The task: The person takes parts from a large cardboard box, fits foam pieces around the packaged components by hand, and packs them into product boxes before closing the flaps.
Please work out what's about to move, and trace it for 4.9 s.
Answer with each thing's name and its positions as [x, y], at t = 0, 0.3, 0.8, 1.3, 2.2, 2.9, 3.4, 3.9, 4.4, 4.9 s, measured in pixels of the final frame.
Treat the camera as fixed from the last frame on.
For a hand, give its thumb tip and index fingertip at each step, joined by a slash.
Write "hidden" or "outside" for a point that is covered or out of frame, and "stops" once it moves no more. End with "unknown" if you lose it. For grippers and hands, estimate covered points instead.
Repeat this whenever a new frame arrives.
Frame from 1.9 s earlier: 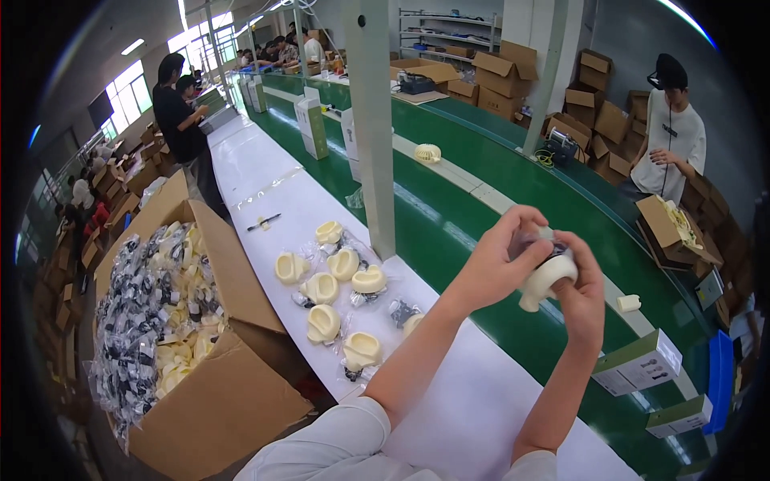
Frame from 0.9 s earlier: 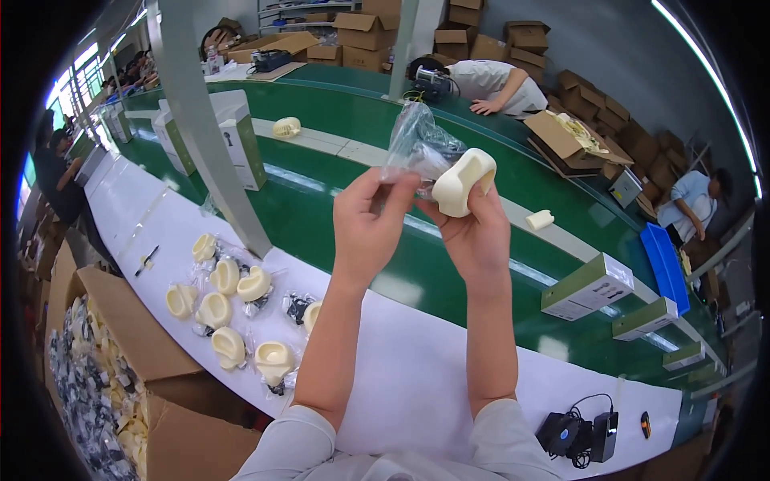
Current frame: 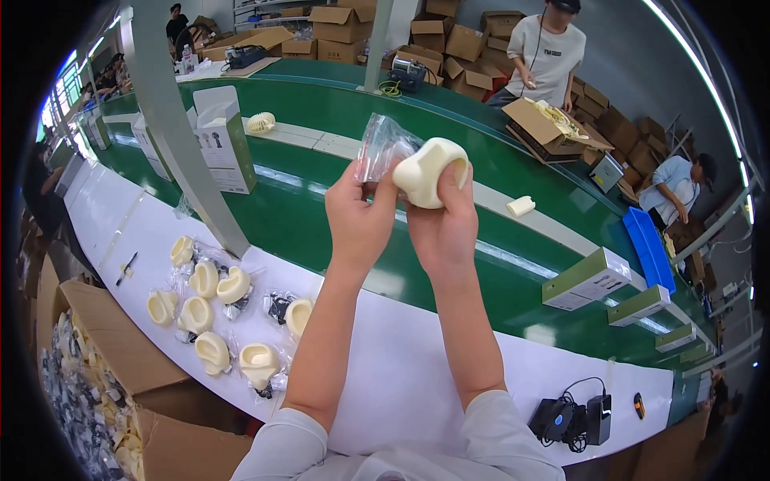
cream molded plastic base: [430, 172] [415, 183] [449, 168] [442, 188] [423, 199] [431, 209] [413, 205] [411, 191] [393, 190] [329, 129]
black cable in clear bag: [386, 150] [379, 143] [409, 152] [400, 170] [393, 188] [369, 173] [392, 191] [375, 207] [352, 193] hidden
left hand: [400, 172]/[395, 170] [391, 171]/[390, 157] [408, 176]/[415, 157] [392, 166]/[388, 134] [401, 222]/[407, 185] [384, 195]/[383, 176] [404, 230]/[397, 182] [395, 227]/[389, 180] [356, 200]/[349, 156] [275, 178]/[271, 159]
right hand: [453, 165]/[441, 147] [445, 168]/[435, 146] [466, 167]/[448, 146] [445, 177]/[447, 148] [423, 184]/[423, 158] [433, 200]/[427, 175] [419, 187]/[422, 175] [412, 179]/[423, 166] [387, 185]/[384, 159] [329, 123]/[333, 106]

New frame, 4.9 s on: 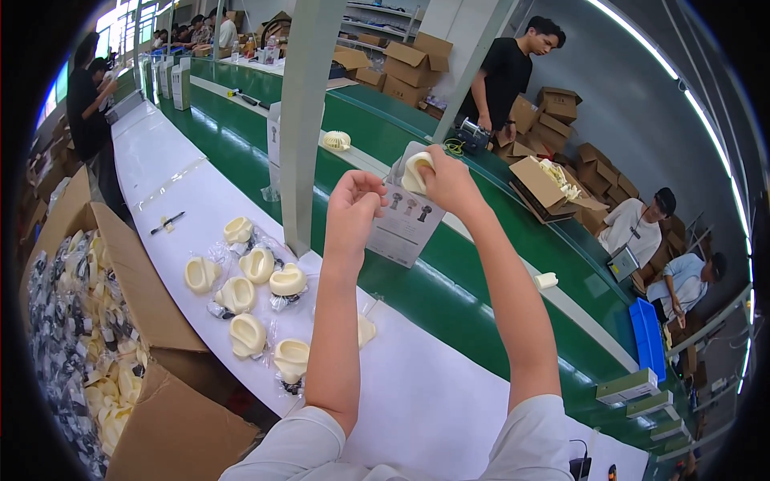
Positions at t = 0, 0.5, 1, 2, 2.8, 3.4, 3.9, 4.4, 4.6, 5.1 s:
cream molded plastic base: [417, 172] [442, 203] [453, 211] hidden hidden hidden hidden hidden hidden hidden
white and green product box: [407, 220] [434, 229] [449, 231] [478, 257] [448, 305] [459, 311] [606, 354] stops
cream molded plastic base: hidden hidden hidden hidden hidden hidden [70, 331] [406, 345] [432, 327] [478, 284]
black cable in clear bag: hidden hidden hidden hidden hidden [81, 322] [82, 342] [232, 338] [452, 295] [474, 263]
left hand: [375, 199]/[376, 182] [388, 188]/[383, 187] [432, 194]/[428, 184] [460, 222]/[456, 215] [89, 358]/[78, 349] [87, 332]/[88, 341] [82, 339]/[78, 336] [414, 368]/[414, 318] [402, 239]/[411, 230] [465, 228]/[463, 230]
right hand: [421, 167]/[427, 154] [412, 216]/[414, 192] [454, 222]/[469, 204] [481, 241]/[489, 239] [485, 258]/[483, 251] [480, 268]/[478, 264] [470, 287]/[468, 279] [412, 355]/[386, 326] [450, 327]/[444, 303] [474, 286]/[488, 263]

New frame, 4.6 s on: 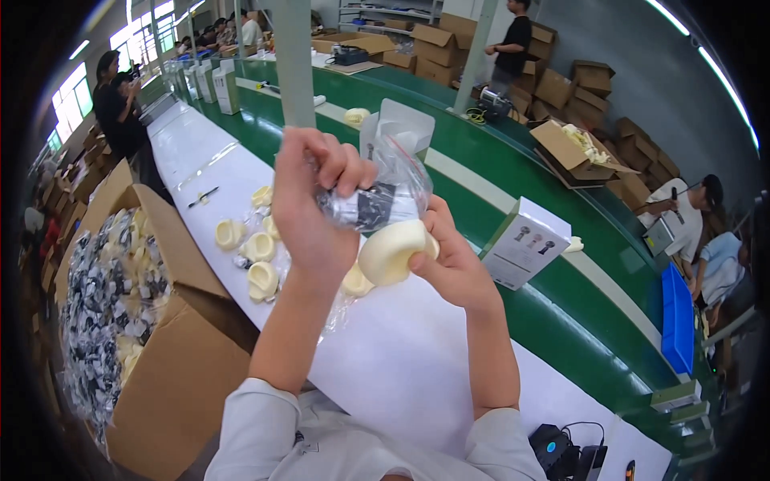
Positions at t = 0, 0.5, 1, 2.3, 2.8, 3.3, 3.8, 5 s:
cream molded plastic base: [396, 251] [461, 223] [439, 138] [451, 174] [461, 174] hidden hidden hidden
black cable in clear bag: [379, 198] [456, 203] hidden hidden hidden hidden hidden hidden
white and green product box: [395, 144] [395, 144] [415, 189] [443, 211] [451, 216] [463, 226] [472, 237] [577, 302]
left hand: [319, 146]/[336, 144] [447, 170]/[448, 174] [413, 146]/[401, 129] [445, 162]/[446, 152] [456, 160]/[459, 154] [472, 180]/[472, 163] [474, 191]/[472, 183] [139, 329]/[131, 315]
right hand: [412, 251]/[411, 230] [456, 225]/[467, 199] [438, 143]/[442, 120] [446, 188]/[460, 177] [458, 205]/[463, 177] [492, 212]/[506, 199] [499, 212]/[505, 211] [570, 216]/[568, 209]

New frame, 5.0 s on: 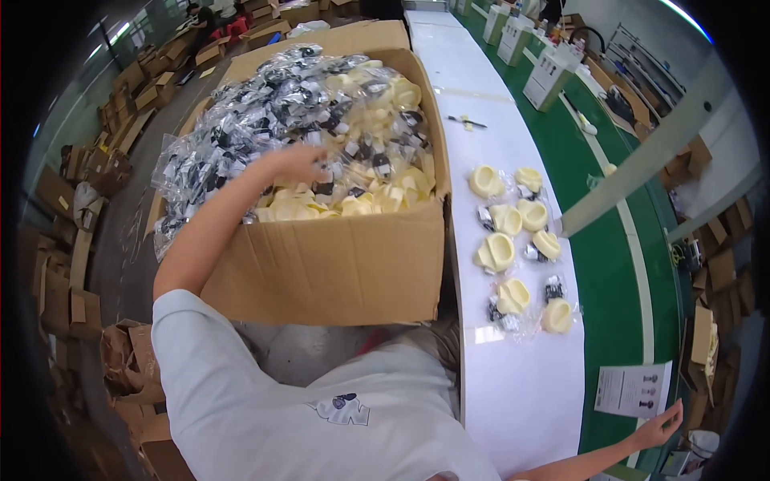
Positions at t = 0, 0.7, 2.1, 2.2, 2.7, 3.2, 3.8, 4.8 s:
cream molded plastic base: hidden hidden [676, 404] [679, 398] [665, 343] [674, 344] [680, 343] [673, 335]
black cable in clear bag: hidden hidden [665, 371] [661, 356] [669, 340] [677, 322] [697, 342] [688, 328]
left hand: [330, 173]/[328, 153] [303, 200]/[289, 188] [694, 376]/[679, 366] [693, 329]/[679, 336] [678, 301]/[682, 318] [683, 337]/[689, 324] [680, 333]/[691, 319] [671, 338]/[678, 324]
right hand: [677, 405]/[679, 399] [659, 377]/[668, 373] [679, 417]/[691, 412] [675, 404]/[688, 409] [651, 352]/[664, 353] [658, 350]/[677, 344] [674, 347]/[697, 341] [667, 346]/[692, 338]

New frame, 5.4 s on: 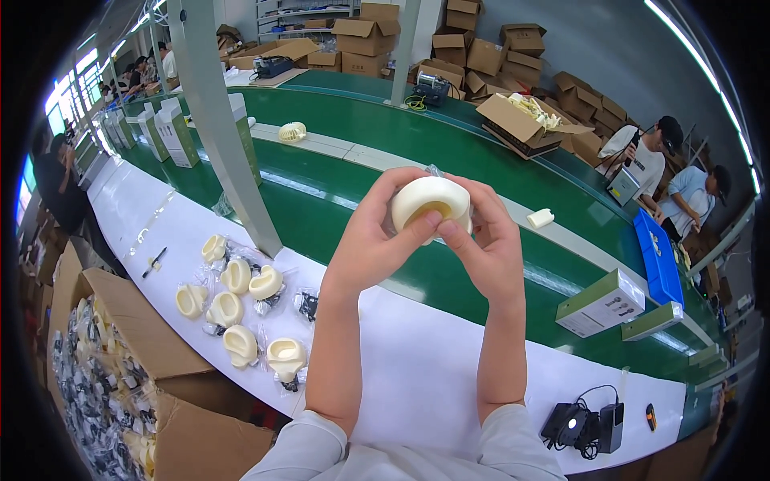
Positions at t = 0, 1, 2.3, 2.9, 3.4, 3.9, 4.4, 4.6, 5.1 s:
cream molded plastic base: [431, 207] [432, 213] [428, 209] [441, 207] [438, 207] [422, 215] [431, 216] [418, 220] [411, 227]
black cable in clear bag: [432, 174] hidden hidden [478, 206] [474, 196] [427, 183] [426, 188] [430, 192] [398, 197]
left hand: [440, 215]/[429, 179] [446, 238]/[428, 185] [442, 237]/[428, 186] [441, 203]/[436, 191] [436, 183]/[441, 184] [411, 174]/[418, 177] [421, 178]/[423, 178] [408, 175]/[410, 182] [392, 179]/[388, 197]
right hand: [438, 225]/[446, 181] [445, 231]/[444, 189] [442, 229]/[438, 196] [455, 218]/[465, 182] [470, 203]/[478, 167] [425, 229]/[440, 183] [429, 227]/[438, 190] [424, 231]/[445, 182] [407, 240]/[419, 197]

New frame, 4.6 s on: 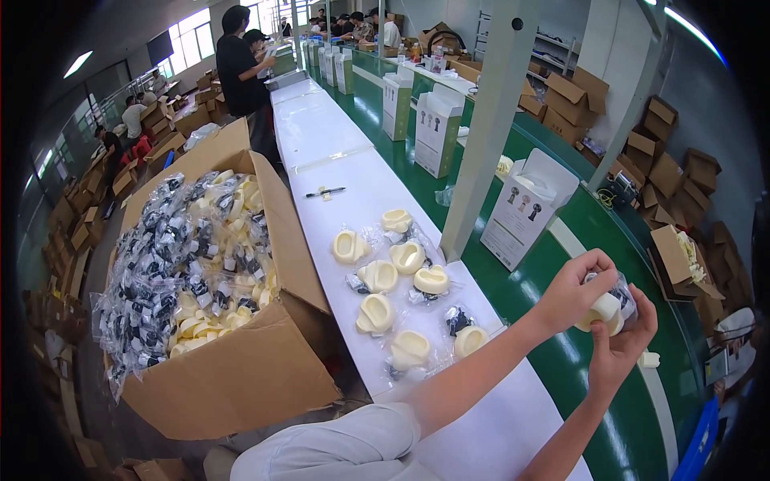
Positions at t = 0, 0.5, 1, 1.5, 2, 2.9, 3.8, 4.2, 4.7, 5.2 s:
cream molded plastic base: [600, 313] [591, 314] [577, 206] [563, 218] [568, 218] hidden hidden hidden hidden hidden
black cable in clear bag: [620, 297] [596, 286] hidden hidden hidden hidden hidden hidden hidden hidden
white and green product box: [523, 214] [523, 214] [545, 239] [552, 248] [560, 254] [582, 287] [577, 312] [564, 339] stops
black cable in clear bag: hidden hidden hidden hidden hidden hidden [209, 241] [212, 231] [214, 201] [233, 189]
left hand: [614, 275]/[610, 281] [604, 271]/[592, 283] [540, 189]/[534, 181] [556, 209]/[555, 208] [566, 210]/[570, 210] [577, 253]/[574, 239] [229, 255]/[222, 235] [224, 252]/[217, 222] [207, 193]/[205, 189] [234, 174]/[233, 174]
right hand: [601, 323]/[631, 295] [580, 322]/[607, 294] [582, 205]/[588, 185] [575, 237]/[573, 227] [577, 253]/[583, 231] [599, 272]/[604, 269] [621, 284]/[621, 285] [561, 273]/[563, 275] [506, 302]/[507, 306] [463, 356]/[466, 359]

